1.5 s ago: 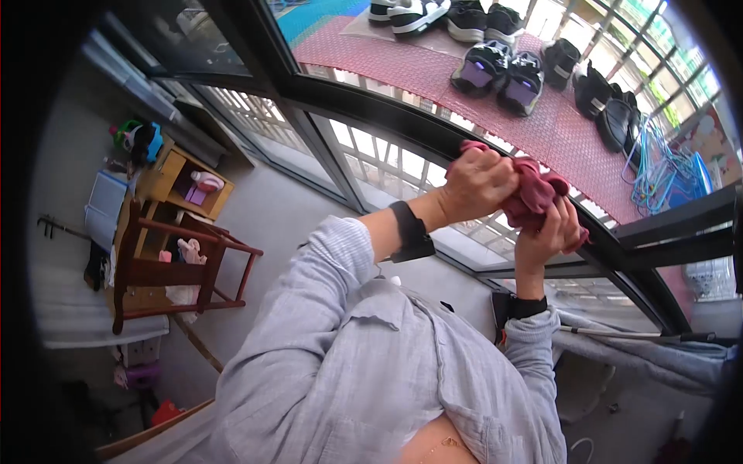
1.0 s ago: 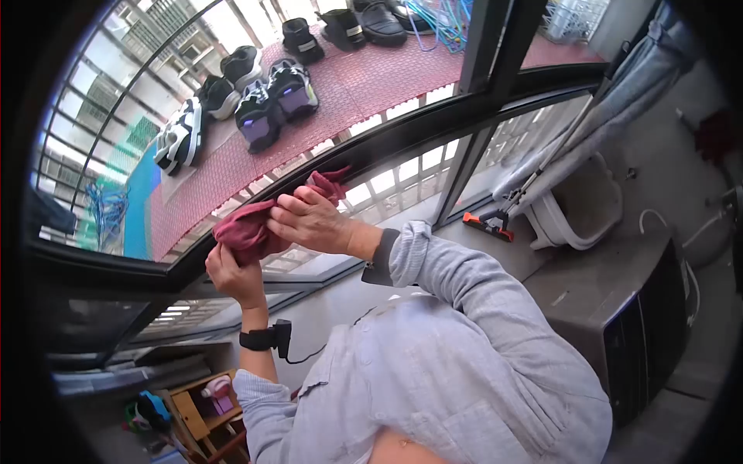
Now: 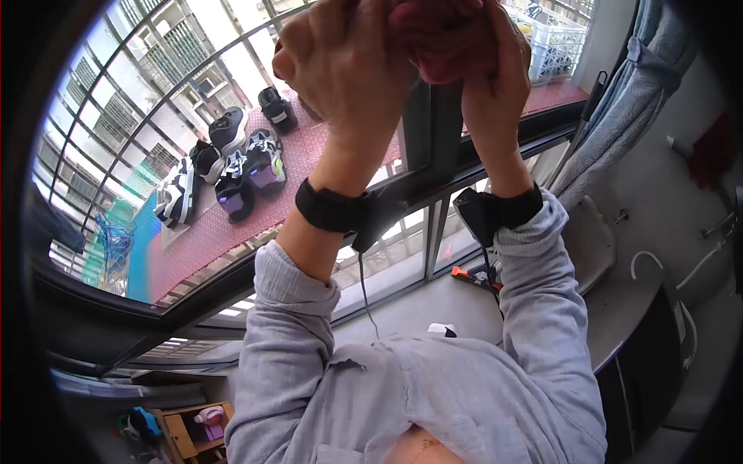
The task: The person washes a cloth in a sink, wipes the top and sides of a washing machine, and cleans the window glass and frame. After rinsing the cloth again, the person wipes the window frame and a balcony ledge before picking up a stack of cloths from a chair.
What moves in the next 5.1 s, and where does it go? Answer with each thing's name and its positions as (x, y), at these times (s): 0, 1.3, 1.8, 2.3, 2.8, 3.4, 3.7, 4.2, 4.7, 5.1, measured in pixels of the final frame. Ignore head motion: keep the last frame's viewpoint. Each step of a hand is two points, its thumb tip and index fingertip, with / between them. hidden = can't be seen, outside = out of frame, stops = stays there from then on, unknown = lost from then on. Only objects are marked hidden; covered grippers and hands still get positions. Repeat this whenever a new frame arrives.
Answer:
red cloth: (442, 38) (173, 112) (516, 219) (572, 236) (593, 233) (606, 232) (604, 234) (605, 224) (606, 234) (602, 242)
left hand: (398, 46)/outside (159, 149)/(135, 134) (504, 224)/(510, 204) (572, 220)/(572, 214) (591, 231)/(594, 223) (604, 228)/(604, 225) (609, 226)/(609, 224) (598, 219)/(600, 211) (598, 228)/(588, 223) (593, 226)/(593, 231)
right hand: (471, 60)/(478, 20) (227, 122)/(210, 89) (516, 227)/(529, 215) (598, 255)/(602, 253) (621, 213)/(624, 217) (608, 232)/(612, 228) (599, 238)/(602, 235) (608, 232)/(608, 230) (616, 236)/(617, 232) (616, 246)/(614, 241)

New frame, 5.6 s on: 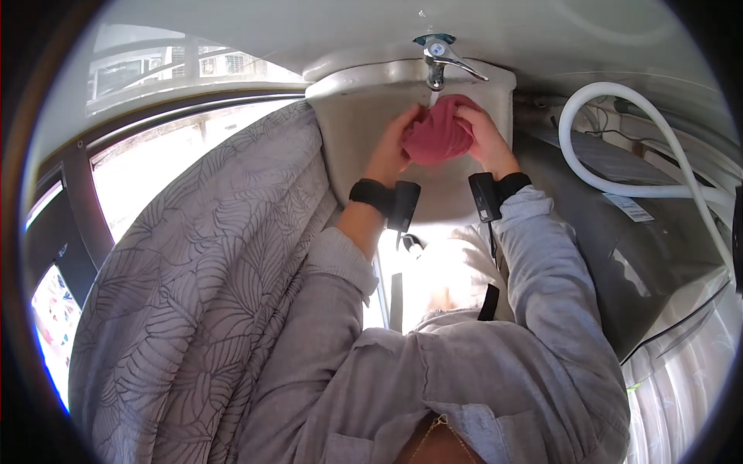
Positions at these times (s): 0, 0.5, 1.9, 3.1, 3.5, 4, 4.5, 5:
red cloth: (439, 132) (433, 133) (407, 272) (415, 315) (407, 238) (397, 205) (412, 165) (456, 114)
chrome faucet lever: (456, 61) (456, 61) (456, 61) (456, 61) (456, 61) (456, 61) (432, 49) (429, 54)
left hand: (410, 109)/(424, 109) (440, 117)/(429, 98) (335, 222)/(400, 186) (438, 357)/(453, 372) (458, 284)/(469, 278) (447, 250)/(450, 243) (379, 126)/(370, 120) (451, 87)/(429, 72)
right hand: (455, 106)/(445, 99) (446, 138)/(450, 123) (418, 310)/(428, 270) (366, 257)/(369, 270) (381, 265)/(386, 239) (378, 205)/(379, 188) (417, 66)/(441, 40) (432, 68)/(430, 38)

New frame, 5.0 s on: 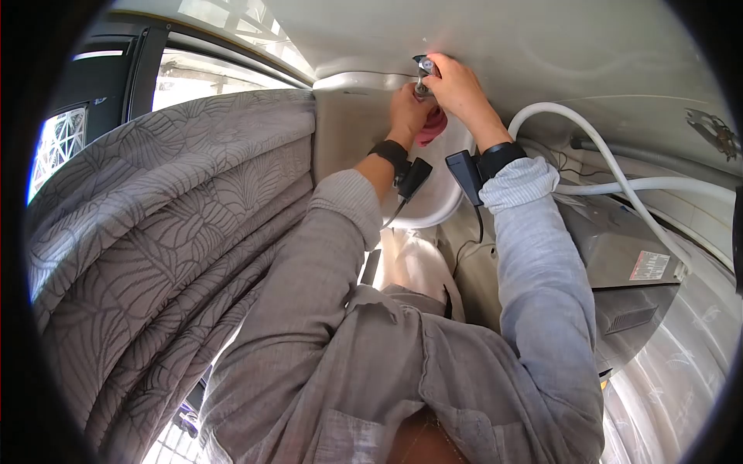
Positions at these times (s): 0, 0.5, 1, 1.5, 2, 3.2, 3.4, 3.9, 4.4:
red cloth: (432, 123) (435, 121) (403, 123) (392, 172) (386, 220) (385, 168) (379, 178) (373, 235) (392, 190)
left hand: (433, 101)/(419, 88) (438, 99)/(419, 83) (389, 96)/(378, 93) (354, 151)/(362, 140) (362, 208)/(353, 195) (336, 160)/(342, 148) (319, 154)/(325, 140) (403, 297)/(403, 303) (418, 244)/(424, 238)
right hand: (425, 78)/(428, 59) (424, 78)/(431, 60) (397, 88)/(426, 97) (410, 150)/(417, 131) (408, 200)/(416, 182) (419, 114)/(394, 117) (450, 144)/(394, 123) (370, 186)/(363, 200) (371, 179)/(379, 172)

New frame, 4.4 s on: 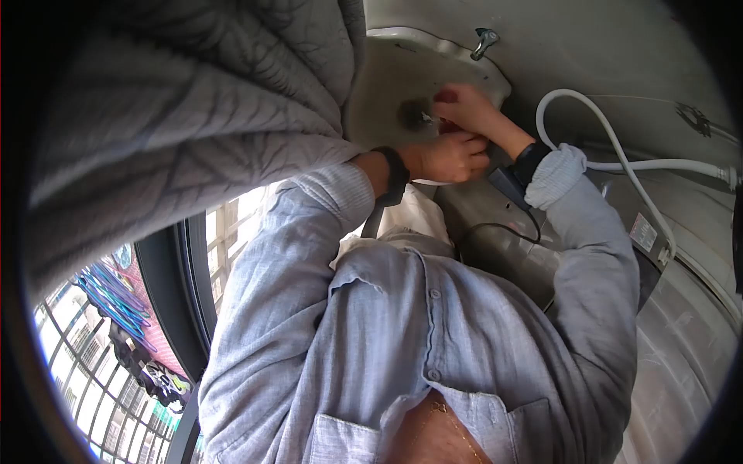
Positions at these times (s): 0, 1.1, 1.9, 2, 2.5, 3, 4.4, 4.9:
red cloth: (449, 117) (466, 81) (466, 87) (469, 89) (475, 94) (463, 80) (476, 83) (444, 90)
left hand: (461, 171)/(468, 165) (460, 53)/(456, 54) (465, 65)/(467, 69) (463, 67)/(462, 66) (468, 96)/(459, 84) (445, 64)/(438, 54) (456, 68)/(465, 72) (437, 68)/(445, 76)
right hand: (434, 103)/(438, 102) (489, 47)/(494, 36) (477, 86)/(477, 86) (484, 86)/(481, 86) (498, 95)/(489, 87) (504, 84)/(497, 80) (496, 83)/(489, 75) (480, 84)/(481, 84)

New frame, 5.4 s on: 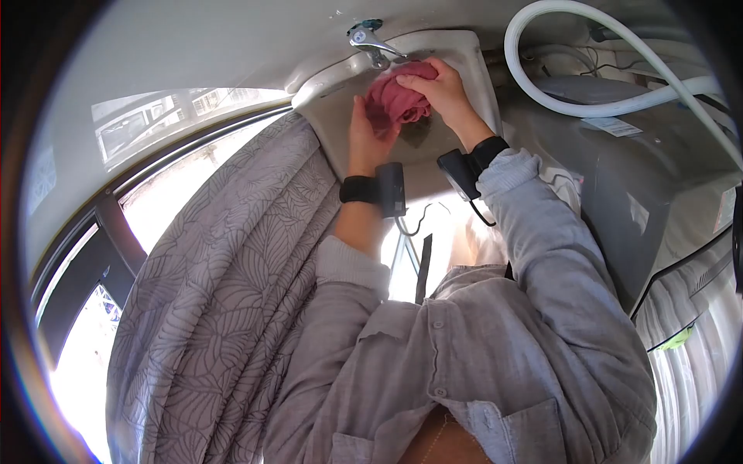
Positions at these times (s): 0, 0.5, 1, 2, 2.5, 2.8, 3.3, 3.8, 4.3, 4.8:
red cloth: (398, 96) (405, 97) (408, 113) (408, 110) (403, 109) (395, 128) (395, 177) (397, 250) (401, 293) (392, 201)
chrome faucet lever: (376, 43) (376, 43) (376, 43) (376, 43) (369, 41) (361, 50) stops
left hand: (356, 98)/(377, 91) (376, 104)/(388, 92) (381, 105)/(400, 97) (391, 99)/(383, 86) (380, 96)/(382, 89) (367, 125)/(378, 112) (343, 176)/(381, 154) (351, 246)/(341, 224) (424, 327)/(425, 353) (454, 245)/(462, 230)
right hand: (398, 80)/(407, 68) (432, 65)/(415, 72) (404, 76)/(398, 72) (407, 79)/(406, 79) (373, 50)/(395, 51) (391, 77)/(397, 59) (392, 156)/(386, 128) (408, 211)/(376, 193) (343, 206)/(348, 226) (361, 219)/(368, 200)

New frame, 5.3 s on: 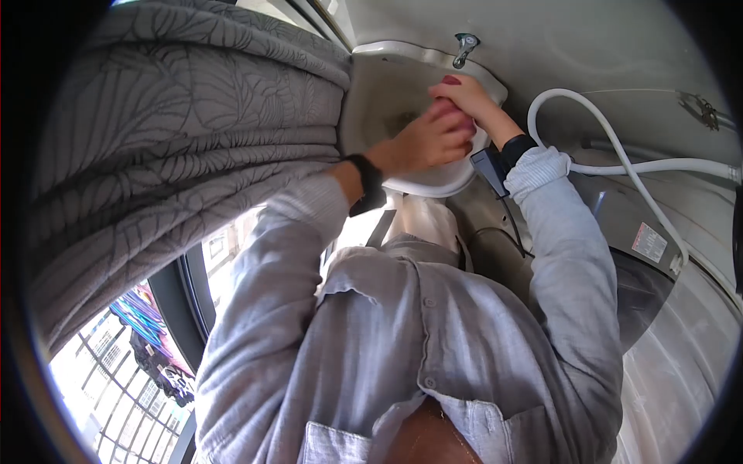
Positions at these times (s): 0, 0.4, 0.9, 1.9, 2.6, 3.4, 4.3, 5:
red cloth: (454, 110) (433, 97) (457, 92) (443, 98) (450, 115) (417, 124) (438, 159) (336, 322)
left hand: (450, 147)/(465, 136) (414, 77)/(412, 79) (446, 70)/(439, 72) (416, 77)/(421, 76) (431, 94)/(433, 86) (441, 178)/(451, 172) (420, 190)/(427, 171) (305, 328)/(303, 283)
right hand: (431, 87)/(433, 92) (457, 50)/(476, 45) (475, 53)/(475, 46) (459, 67)/(466, 68) (486, 85)/(462, 82) (402, 124)/(404, 113) (430, 116)/(430, 116) (331, 336)/(324, 293)

